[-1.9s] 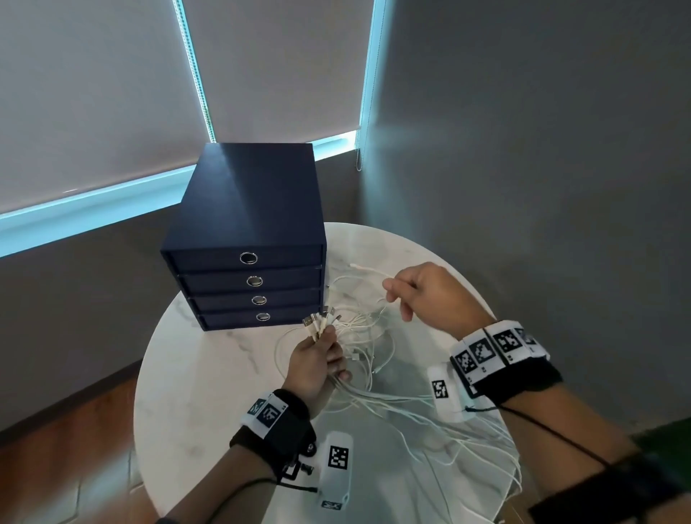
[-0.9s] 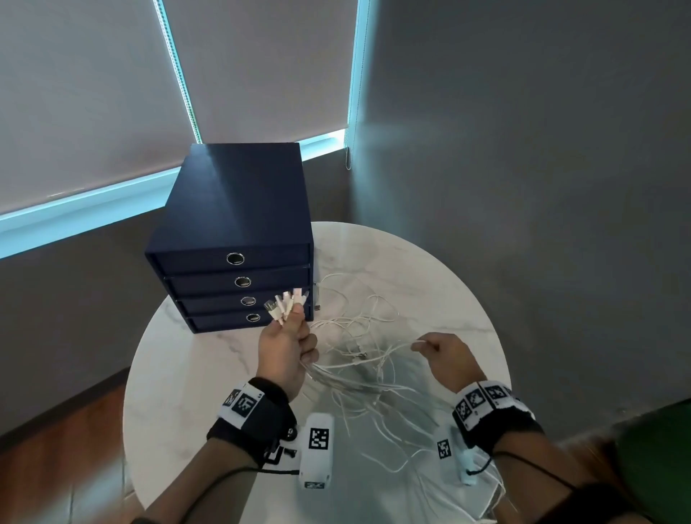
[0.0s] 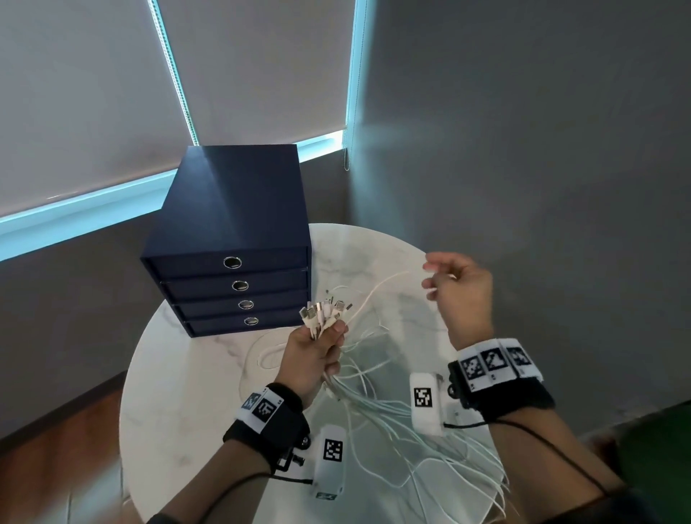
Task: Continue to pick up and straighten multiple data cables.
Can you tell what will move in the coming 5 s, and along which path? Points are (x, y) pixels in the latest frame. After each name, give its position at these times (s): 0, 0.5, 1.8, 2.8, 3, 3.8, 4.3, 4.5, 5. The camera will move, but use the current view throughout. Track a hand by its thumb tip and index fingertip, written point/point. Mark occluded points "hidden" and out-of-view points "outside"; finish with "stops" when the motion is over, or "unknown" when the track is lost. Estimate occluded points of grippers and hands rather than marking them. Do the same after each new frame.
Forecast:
bundle of white data cables: (348, 393) (348, 398) (348, 401) (352, 329) (345, 325) (344, 403) (340, 397) (342, 398) (350, 399)
left hand: (341, 325)/(342, 333) (341, 329)/(340, 334) (340, 329)/(347, 328) (309, 255)/(316, 272) (281, 249)/(289, 265) (322, 328)/(319, 349) (339, 349)/(345, 355) (339, 356)/(348, 358) (343, 364)/(352, 368)
right hand: (441, 277)/(429, 257) (388, 276)/(382, 292) (412, 264)/(403, 279) (382, 360)/(401, 379) (420, 375)/(440, 392) (451, 376)/(439, 357) (312, 322)/(308, 307) (306, 325)/(311, 327) (335, 316)/(336, 332)

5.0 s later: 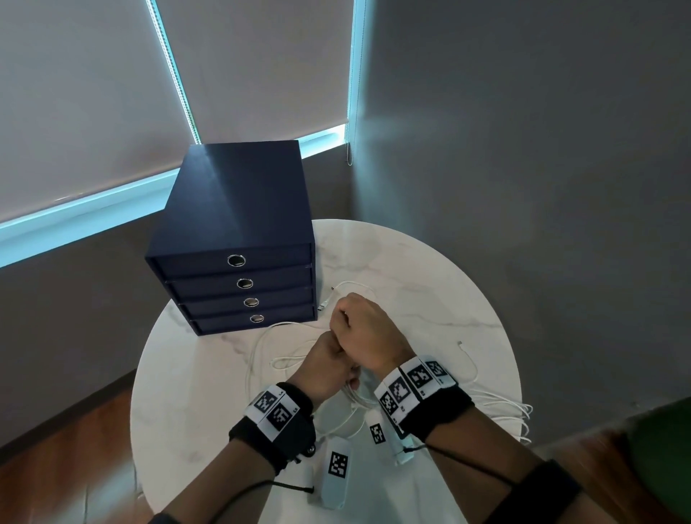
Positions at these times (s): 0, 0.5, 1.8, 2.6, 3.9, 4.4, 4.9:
bundle of white data cables: (356, 395) (331, 359) (329, 426) (305, 442) (333, 404) (322, 385) (335, 397)
white data cable: hidden hidden (332, 378) (332, 378) (327, 300) (329, 375) (385, 356)
left hand: (349, 360)/(358, 364) (328, 308)/(328, 330) (282, 357)/(281, 370) (287, 371)/(288, 386) (304, 346)/(311, 358) (299, 335)/(310, 339) (313, 322)/(309, 333)
right hand: (340, 313)/(341, 328) (331, 376)/(338, 389) (424, 455)/(433, 425) (343, 436)/(346, 432) (342, 303)/(333, 317) (334, 379)/(338, 388) (398, 336)/(392, 341)

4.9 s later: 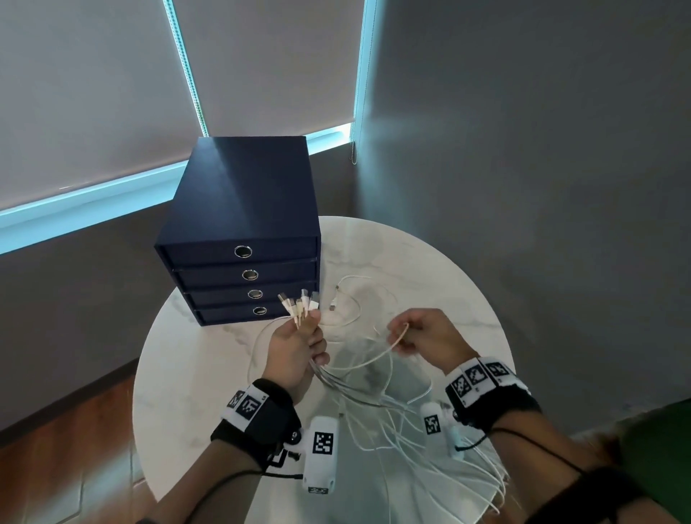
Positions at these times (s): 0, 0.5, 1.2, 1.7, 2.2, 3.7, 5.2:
bundle of white data cables: (337, 387) (347, 385) (342, 387) (342, 394) (369, 366) (359, 390) (354, 401)
white data cable: (387, 350) (390, 328) (368, 321) (440, 240) (380, 291) (487, 271) hidden
left hand: (317, 314)/(314, 324) (337, 308)/(336, 317) (334, 316)/(332, 319) (322, 320)/(322, 323) (367, 288)/(375, 293) (335, 316)/(337, 321) (312, 327)/(308, 340)
right hand: (400, 331)/(394, 335) (387, 281)/(376, 271) (370, 295)/(364, 314) (481, 219)/(468, 225) (390, 290)/(381, 302) (504, 299)/(486, 294) (526, 422)/(535, 424)

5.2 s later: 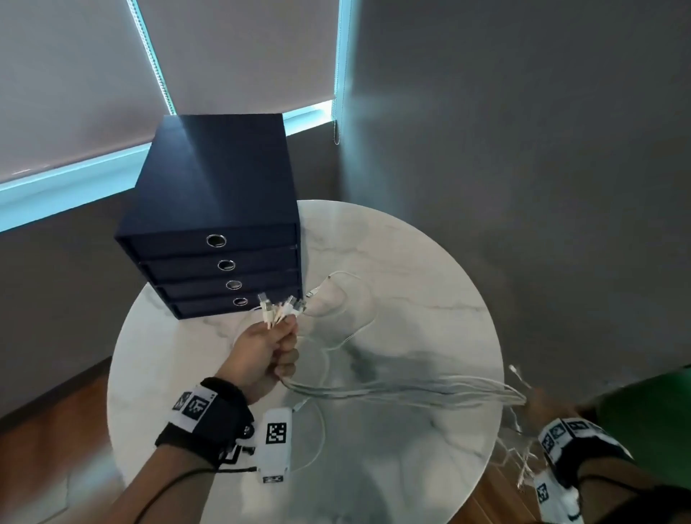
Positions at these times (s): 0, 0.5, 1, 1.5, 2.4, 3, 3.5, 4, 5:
bundle of white data cables: (340, 392) (321, 390) (318, 372) (315, 373) (345, 388) (327, 368) (312, 373) (340, 369) (326, 388)
white data cable: (369, 313) (369, 313) (321, 310) (341, 314) (407, 280) (312, 351) (376, 340) (331, 306) (350, 264)
left hand: (293, 319)/(289, 334) (272, 327)/(269, 341) (280, 305)/(280, 322) (283, 305)/(283, 323) (321, 295)/(323, 323) (295, 300)/(318, 316) (264, 283)/(269, 302) (328, 282)/(330, 293) (316, 308)/(312, 317)
right hand: (511, 403)/(520, 404) (462, 356)/(461, 345) (327, 290)/(314, 282) (345, 290)/(350, 287) (396, 230)/(400, 237) (310, 319)/(296, 318) (414, 314)/(416, 320) (343, 297)/(333, 297) (376, 256)/(367, 267)

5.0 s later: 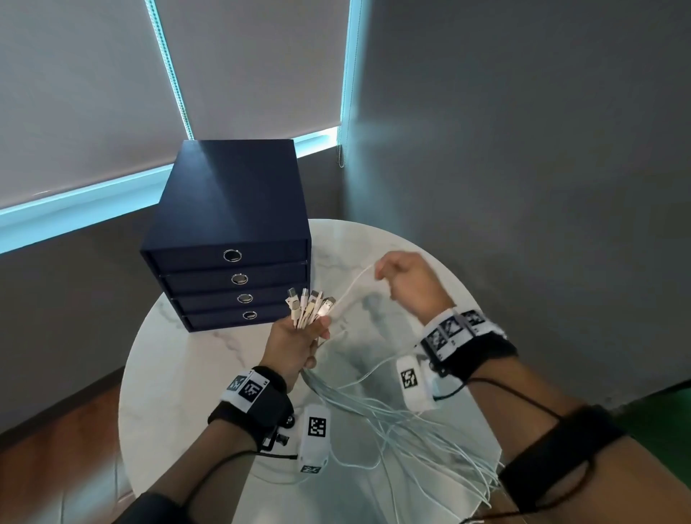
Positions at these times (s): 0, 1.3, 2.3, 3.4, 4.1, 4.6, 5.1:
bundle of white data cables: (335, 398) (332, 401) (336, 320) (324, 402) (344, 392) (348, 403) (351, 384)
white data cable: (362, 276) (429, 327) hidden hidden hidden hidden hidden
white data cable: hidden hidden (317, 448) (366, 386) (370, 361) (382, 300) (345, 336)
left hand: (325, 320)/(322, 328) (309, 323)/(311, 331) (283, 247)/(292, 261) (292, 327)/(293, 343) (337, 319)/(342, 327) (335, 326)/(341, 339) (338, 308)/(350, 326)
right hand: (383, 271)/(375, 281) (435, 272)/(433, 290) (379, 356)/(406, 368) (377, 368)/(384, 356) (345, 323)/(350, 332) (404, 285)/(408, 286) (342, 311)/(341, 302)

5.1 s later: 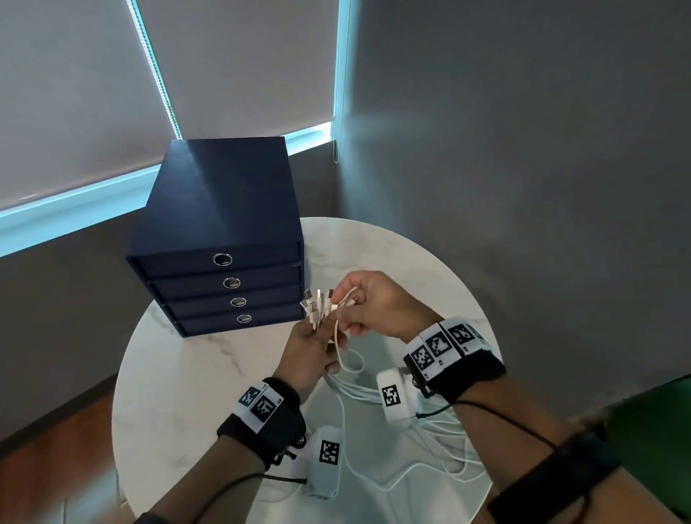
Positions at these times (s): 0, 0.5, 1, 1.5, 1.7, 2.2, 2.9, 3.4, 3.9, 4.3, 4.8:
bundle of white data cables: (348, 390) (343, 383) (343, 372) (344, 401) (344, 417) (345, 395) (336, 354) (341, 369) (341, 379) (346, 376) (347, 387)
white data cable: (340, 340) (354, 359) (366, 378) (369, 328) (381, 318) (476, 283) hidden hidden hidden hidden hidden
left hand: (333, 312)/(345, 330) (333, 309)/(339, 325) (320, 305)/(320, 323) (344, 322)/(329, 341) (337, 341)/(323, 357) (312, 315)/(307, 336) (288, 280)/(290, 295) (299, 289)/(301, 310) (330, 310)/(324, 327) (337, 329)/(348, 334) (337, 323)/(339, 337)
right hand: (336, 315)/(335, 306) (330, 298)/(343, 288) (371, 377)/(371, 383) (382, 282)/(390, 271) (411, 244)/(423, 230) (482, 280)/(494, 283) (394, 387)/(409, 400) (475, 410)/(476, 396) (367, 341)/(337, 334) (314, 316)/(327, 322) (329, 294)/(335, 297)

